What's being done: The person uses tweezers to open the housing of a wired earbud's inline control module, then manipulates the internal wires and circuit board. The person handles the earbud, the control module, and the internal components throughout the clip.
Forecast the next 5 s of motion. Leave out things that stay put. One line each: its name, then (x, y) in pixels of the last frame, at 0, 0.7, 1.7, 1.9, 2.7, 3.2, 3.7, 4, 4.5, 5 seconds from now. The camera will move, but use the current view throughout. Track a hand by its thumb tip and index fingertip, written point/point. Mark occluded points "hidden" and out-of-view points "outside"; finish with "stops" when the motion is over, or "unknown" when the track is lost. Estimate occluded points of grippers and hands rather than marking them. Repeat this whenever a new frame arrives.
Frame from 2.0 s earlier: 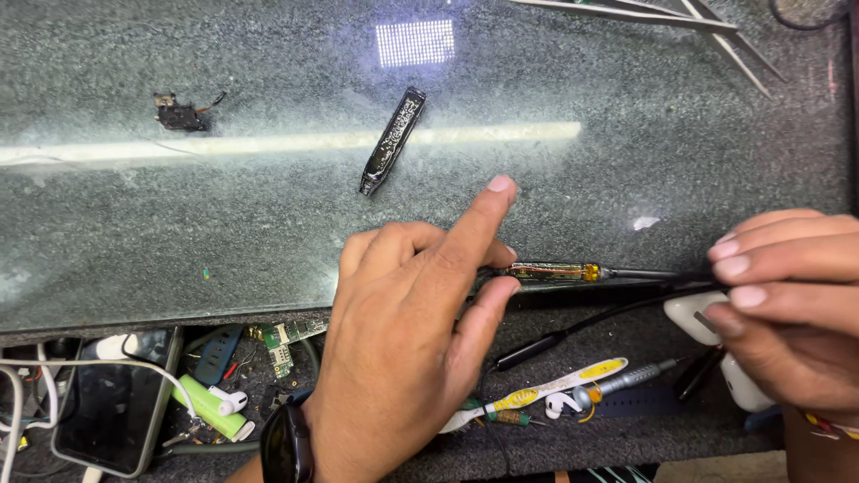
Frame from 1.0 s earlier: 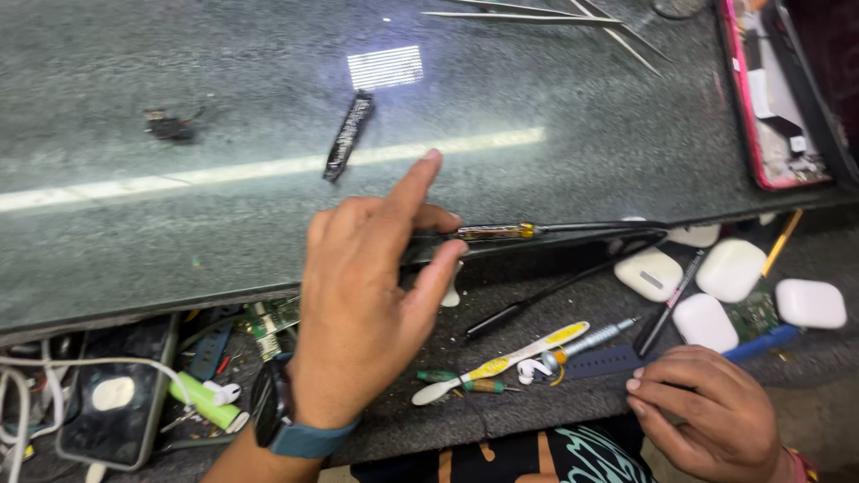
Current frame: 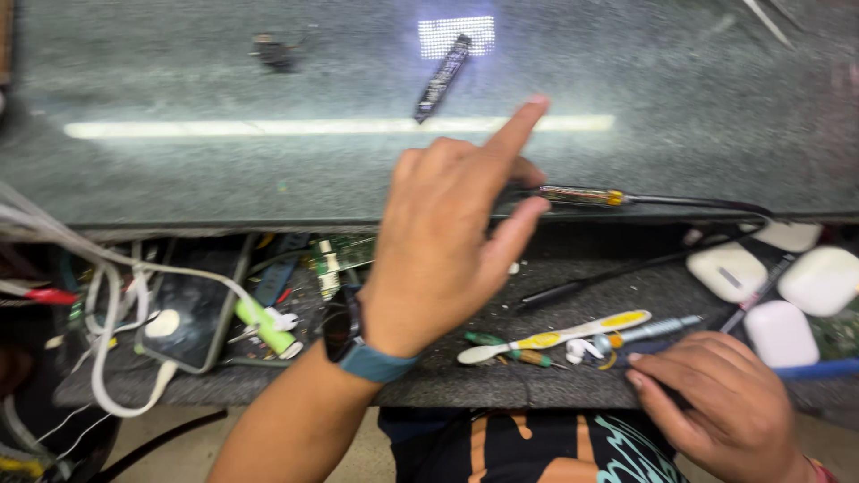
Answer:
black neckband earphones with opened control module: (580, 196) (559, 197) (568, 205) stops
left hand: (538, 208)/(535, 100) (525, 218)/(507, 118) (434, 391)/(421, 356) (441, 428)/(432, 395) (511, 393)/(526, 364) (520, 223)/(523, 168) (514, 218)/(518, 182) (516, 217)/(519, 186) stops
right hand: (634, 378)/(642, 361) (638, 359)/(649, 347) (640, 335)/(632, 314) (641, 340)/(629, 320) (641, 358)/(651, 344) (646, 254)/(662, 189) (620, 230)/(624, 191) stops

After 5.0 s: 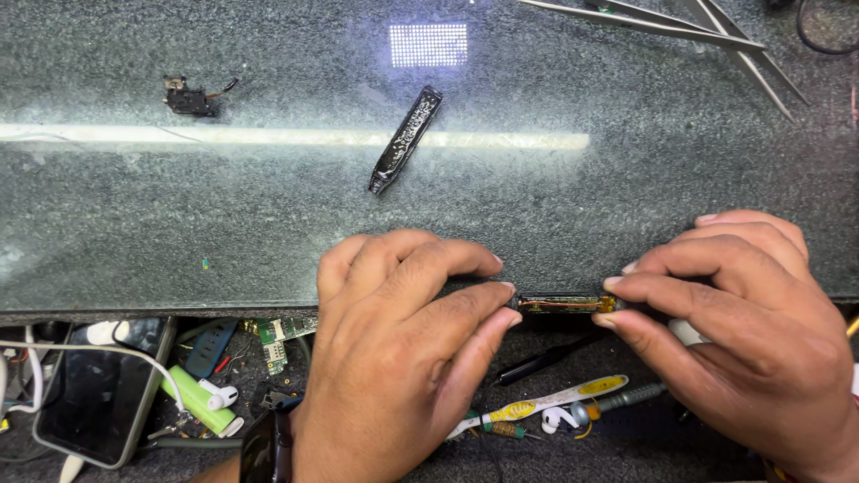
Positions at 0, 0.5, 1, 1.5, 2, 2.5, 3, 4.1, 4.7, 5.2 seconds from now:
black neckband earphones with opened control module: (564, 305) (564, 306) (571, 313) (587, 345) (594, 358) (597, 359) (590, 361) (600, 371) (587, 403) (598, 373)
left hand: (510, 324)/(506, 295) (509, 328)/(506, 299) (511, 345)/(518, 310) (533, 382)/(539, 355) (519, 388)/(537, 384) (524, 393)/(538, 390) (535, 419)/(537, 395) (532, 405)/(553, 418) (546, 401)/(548, 374) (529, 397)/(535, 370)
right hand: (611, 320)/(619, 284) (605, 321)/(621, 288) (618, 329)/(620, 296) (636, 343)/(622, 321) (638, 351)/(626, 327) (643, 346)/(629, 330) (630, 348)/(618, 325) (638, 356)/(627, 338) (634, 392)/(617, 356) (657, 370)/(644, 329)

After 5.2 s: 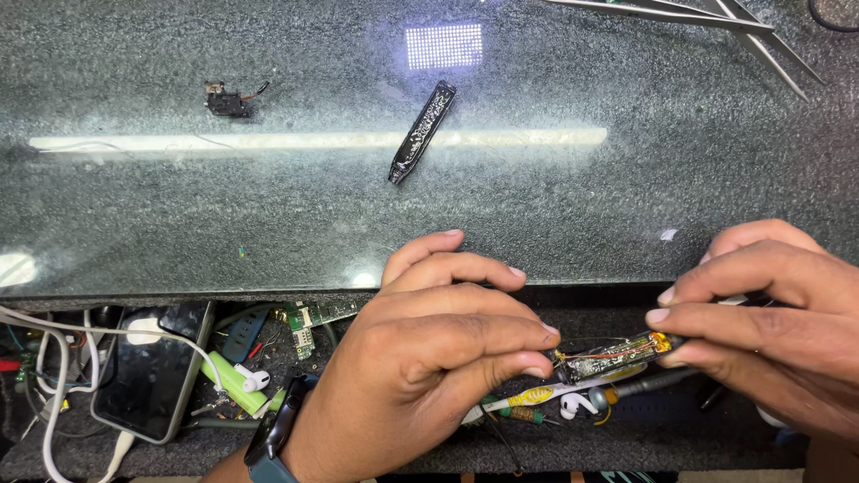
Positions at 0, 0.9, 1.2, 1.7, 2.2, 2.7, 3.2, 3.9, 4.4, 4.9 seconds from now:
black neckband earphones with opened control module: (612, 357) (622, 301) (630, 262) (657, 218) (664, 210) (653, 205) (645, 208) (643, 207) (637, 208) (631, 248)
left hand: (541, 376)/(546, 350) (527, 341)/(531, 317) (488, 302)/(484, 250) (375, 232)/(360, 205) (290, 187)/(288, 176) (379, 418)/(380, 396) (403, 473)/(410, 451) (335, 475)/(351, 448) (323, 438)/(314, 435) (423, 482)/(431, 427)
right hand: (674, 356)/(659, 314) (689, 306)/(696, 281) (691, 270)/(702, 255) (710, 227)/(738, 223) (711, 218)/(733, 215) (707, 215)/(730, 213) (703, 216)/(723, 214) (700, 220)/(721, 208) (697, 225)/(726, 218) (694, 249)/(719, 220)

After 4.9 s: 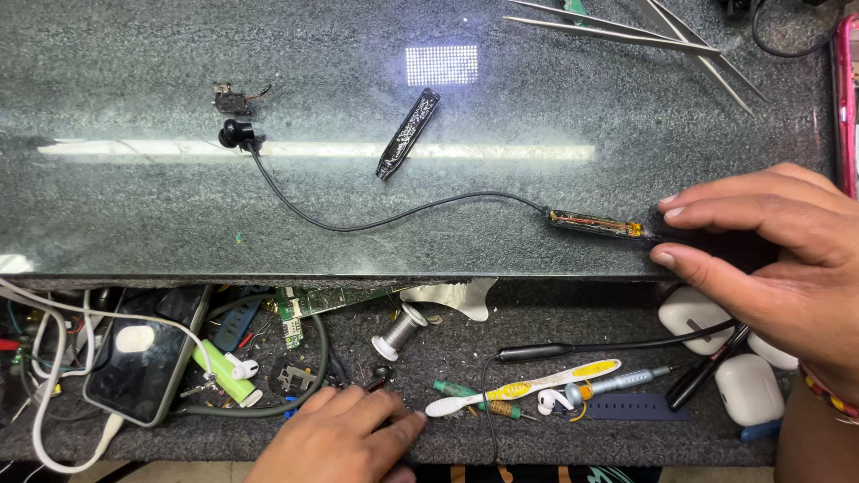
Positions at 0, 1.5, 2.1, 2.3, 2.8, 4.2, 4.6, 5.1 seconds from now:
left hand: (411, 476)/(421, 423) (375, 464)/(393, 419) (352, 456)/(359, 418) (365, 464)/(365, 419) (352, 467)/(362, 421) (416, 481)/(412, 447) (442, 467)/(447, 436) (436, 472)/(431, 457)
right hand: (663, 251)/(684, 224) (666, 273)/(685, 219) (669, 271)/(685, 219) (672, 271)/(686, 221) (679, 273)/(694, 223) (674, 261)/(689, 220) stops

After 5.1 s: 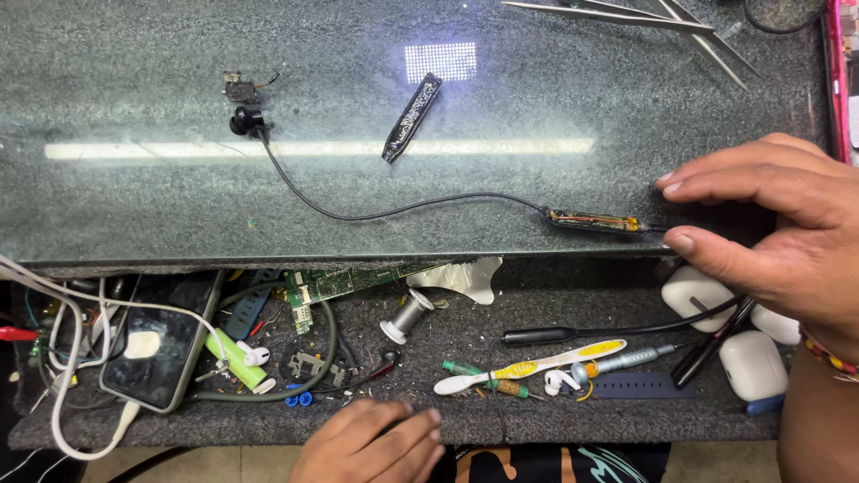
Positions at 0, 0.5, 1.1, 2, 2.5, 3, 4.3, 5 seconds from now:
black neckband earphones with opened control module: (593, 221) (593, 221) (593, 221) (593, 221) (589, 218) (582, 256) (562, 261) (553, 280)
left hand: (439, 448)/(434, 433) (324, 443)/(319, 437) (363, 460)/(361, 416) (440, 391)/(440, 375) (533, 228)/(556, 143) (543, 227)/(571, 154) (564, 250)/(538, 191) (557, 267)/(539, 216)
right hand: (669, 232)/(684, 193) (664, 232)/(680, 196) (666, 232)/(680, 194) (667, 239)/(678, 198) (652, 274)/(669, 201) (574, 278)/(588, 221) (559, 259)/(588, 255) (559, 257)/(593, 265)

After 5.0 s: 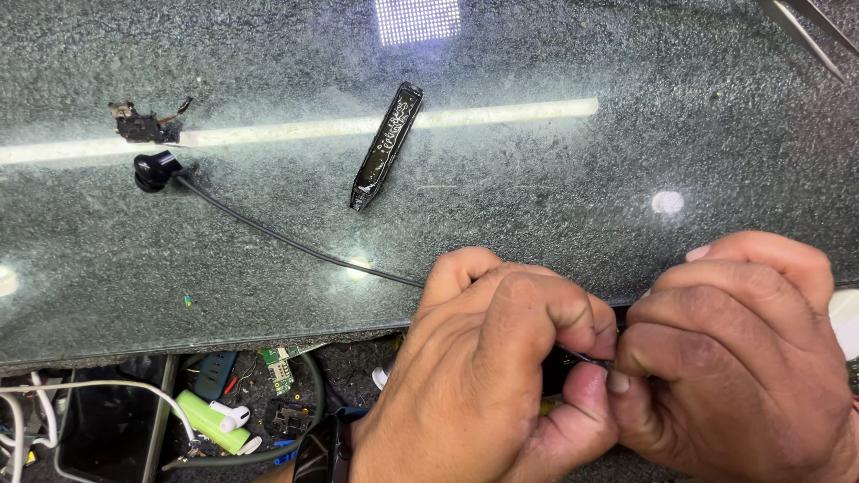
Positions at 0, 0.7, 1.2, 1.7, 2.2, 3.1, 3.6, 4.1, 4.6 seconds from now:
black neckband earphones with opened control module: (580, 356) (587, 364) (598, 345) (605, 353) (582, 331) (600, 327) (599, 332) (587, 346) (595, 370)
left hand: (595, 374)/(575, 332) (591, 378)/(556, 340) (581, 377)/(542, 346) (596, 367)/(565, 355) (581, 380)/(540, 374) (599, 364)/(597, 323) (593, 392)/(570, 343) (598, 407)/(580, 349) outside/(651, 469)
right hand: (592, 341)/(638, 349) (586, 353)/(630, 350) (605, 349)/(647, 354) (579, 379)/(621, 317) (597, 374)/(611, 353) (615, 375)/(653, 396) (603, 355)/(668, 398) (620, 413)/(665, 318) (711, 365)/(704, 311)

